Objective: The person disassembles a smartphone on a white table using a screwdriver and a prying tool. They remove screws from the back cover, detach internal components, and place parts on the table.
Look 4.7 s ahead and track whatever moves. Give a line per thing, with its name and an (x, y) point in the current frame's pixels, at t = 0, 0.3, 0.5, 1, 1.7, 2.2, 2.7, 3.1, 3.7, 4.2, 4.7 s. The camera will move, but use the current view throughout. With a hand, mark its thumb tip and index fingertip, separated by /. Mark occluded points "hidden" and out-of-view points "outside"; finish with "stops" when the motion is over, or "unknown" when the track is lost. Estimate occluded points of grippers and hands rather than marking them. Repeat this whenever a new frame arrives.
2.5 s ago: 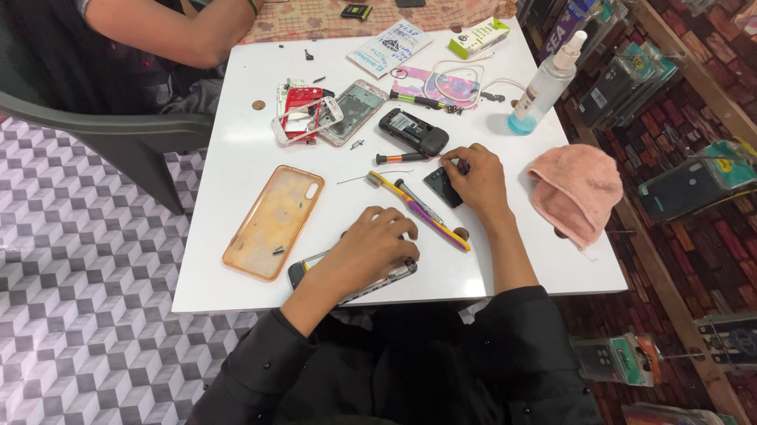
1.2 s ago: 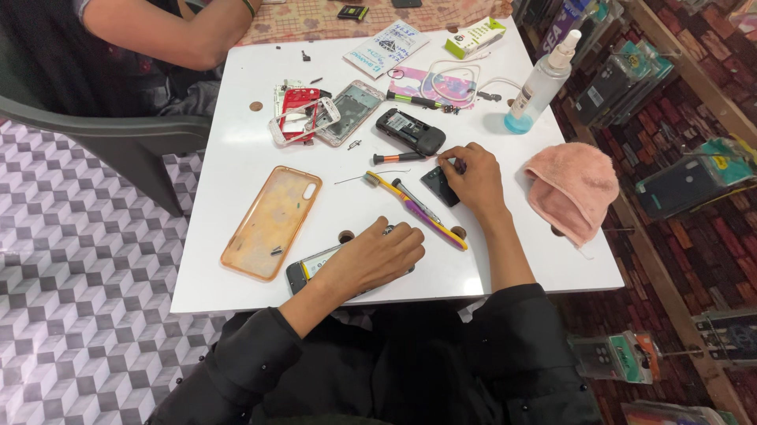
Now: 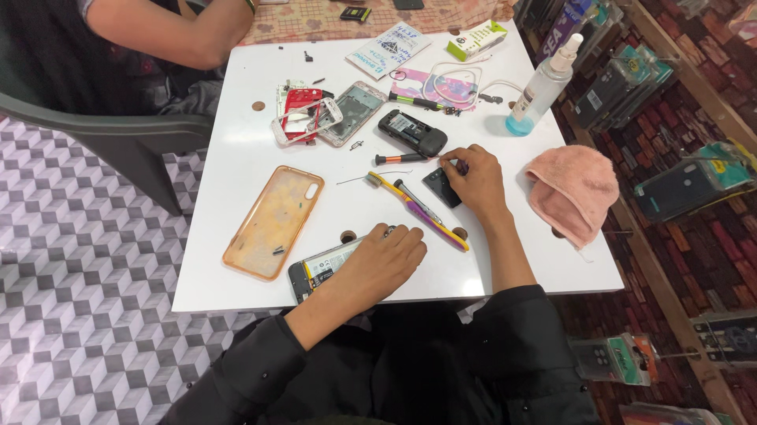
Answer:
white phone battery with yellow edge: (338, 268) (338, 268) (338, 268) (338, 268) (338, 268) (338, 268) (338, 268) (339, 270) (339, 268) (330, 195) (332, 158)
left hand: (403, 262)/(412, 248) (400, 262)/(407, 252) (402, 263)/(406, 257) (406, 253)/(406, 240) (345, 190)/(344, 193) (374, 216)/(373, 199) (359, 285)/(352, 260) (376, 285)/(365, 256) (371, 269)/(373, 258) (310, 169)/(312, 167) (313, 122)/(313, 122)

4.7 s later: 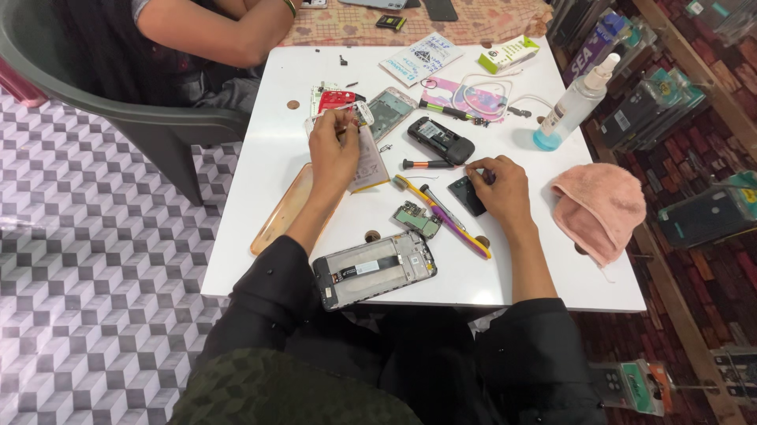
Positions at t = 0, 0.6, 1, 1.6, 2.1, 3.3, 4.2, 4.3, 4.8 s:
purple screwdriver with white cap: (487, 175) (487, 176) (487, 173) (442, 224) (363, 283) (350, 284) (346, 273) (345, 280) (346, 285)
left hand: (351, 123)/(351, 123) (348, 186)/(349, 175) (339, 299)/(321, 238) (356, 312)/(327, 253) (353, 319)/(323, 256) (350, 313)/(323, 255) (347, 310)/(324, 257) (348, 310)/(324, 256) (347, 310)/(337, 272)
right hand: (469, 173)/(469, 165) (470, 172)/(471, 165) (469, 172)/(468, 164) (434, 241)/(469, 202) (357, 294)/(376, 270) (344, 295)/(359, 276) (339, 286)/(355, 256) (337, 292)/(349, 266) (348, 293)/(353, 277)

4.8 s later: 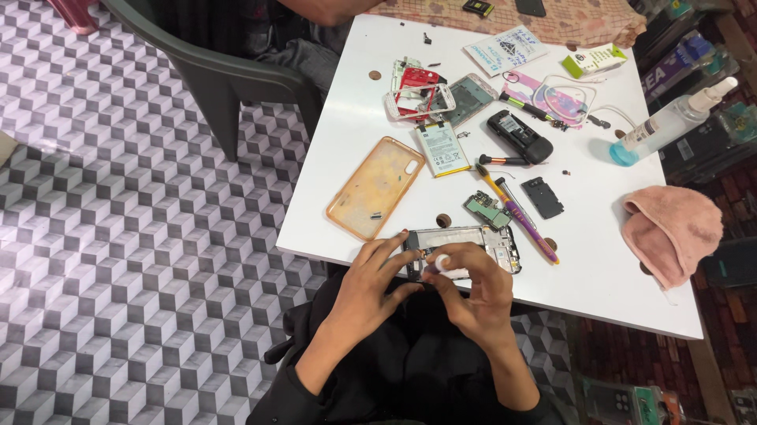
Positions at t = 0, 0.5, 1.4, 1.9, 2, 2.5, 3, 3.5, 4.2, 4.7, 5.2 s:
purple screwdriver with white cap: (433, 268) (426, 278) (436, 253) (438, 248) (437, 248) (436, 248) (440, 244) (447, 246) (458, 216) (448, 215) (445, 208)
left hand: (418, 292)/(414, 254) (412, 289)/(413, 253) (418, 283)/(414, 247) (417, 282)/(417, 239) (416, 282)/(419, 237) (418, 282)/(416, 238) (390, 273)/(414, 242) (410, 274)/(412, 248) (410, 269)/(410, 246) (408, 266)/(409, 245) (427, 274)/(400, 214)
right hand: (429, 276)/(446, 261) (415, 282)/(432, 268) (433, 266)/(450, 241) (432, 264)/(453, 237) (424, 263)/(451, 236) (427, 263)/(446, 240) (437, 255)/(457, 226) (442, 254)/(469, 225) (447, 225)/(480, 200) (440, 224)/(469, 197) (434, 222)/(460, 188)

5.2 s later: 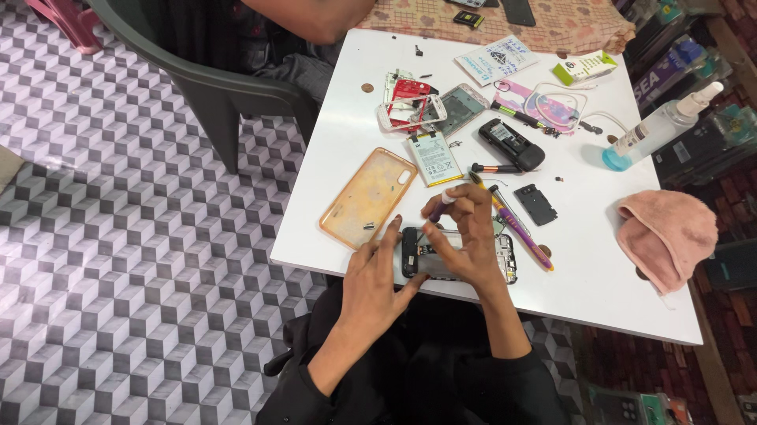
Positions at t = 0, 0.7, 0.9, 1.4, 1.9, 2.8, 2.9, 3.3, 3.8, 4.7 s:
opened smartphone chassis: (458, 255) (464, 256) (467, 256) (465, 254) (473, 255) stops
purple screwdriver with white cap: (436, 211) (443, 214) (443, 213) (447, 215) (471, 205) (479, 225) stops
black phone speaker cover: (409, 251) (409, 251) (409, 251) (409, 251) (409, 251) (409, 251) (409, 251) (414, 251) (414, 246) (349, 189)
left hand: (422, 278)/(393, 219) (420, 265)/(407, 194) (421, 267)/(408, 193) (423, 259)/(394, 193) (417, 266)/(423, 240) (427, 283)/(431, 248) (428, 280)/(433, 235) (424, 277)/(429, 223) (422, 266)/(434, 230) (352, 171)/(361, 166)
right hand: (427, 225)/(450, 192) (432, 227)/(455, 197) (440, 223)/(455, 193) (447, 223)/(462, 198) (461, 210)/(499, 178) (469, 230)/(505, 198) stops

